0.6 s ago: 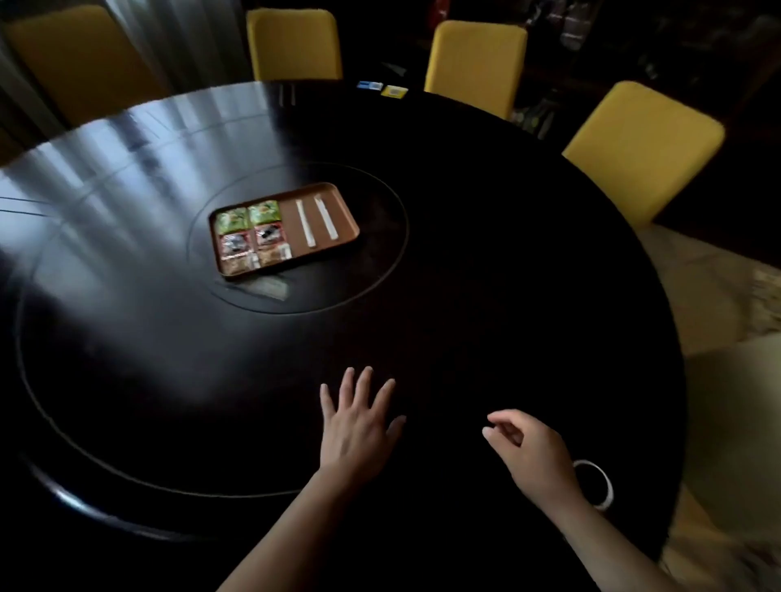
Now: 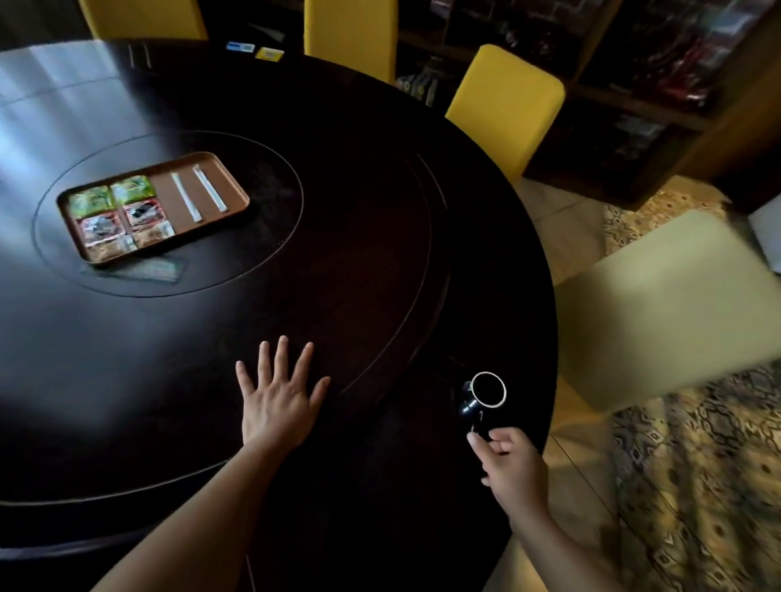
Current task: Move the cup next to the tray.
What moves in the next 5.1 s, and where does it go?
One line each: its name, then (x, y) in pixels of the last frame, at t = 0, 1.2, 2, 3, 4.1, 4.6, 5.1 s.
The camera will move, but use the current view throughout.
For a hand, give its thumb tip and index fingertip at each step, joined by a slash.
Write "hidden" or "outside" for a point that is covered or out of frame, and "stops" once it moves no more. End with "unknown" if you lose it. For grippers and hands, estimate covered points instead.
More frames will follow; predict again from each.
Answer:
black cup with white interior: (484, 394) (476, 369) (493, 382) (399, 274) (274, 175) (269, 170) (253, 162)
left hand: (324, 376)/(304, 340) (324, 379)/(304, 344) (326, 378)/(304, 343) (286, 329)/(268, 315) (233, 278)/(203, 257) stops
right hand: (473, 435)/(488, 438) (491, 407)/(475, 404) (490, 427)/(493, 430) (407, 306)/(414, 307) (285, 186)/(292, 195) (281, 188)/(290, 194) (262, 180)/(269, 184)

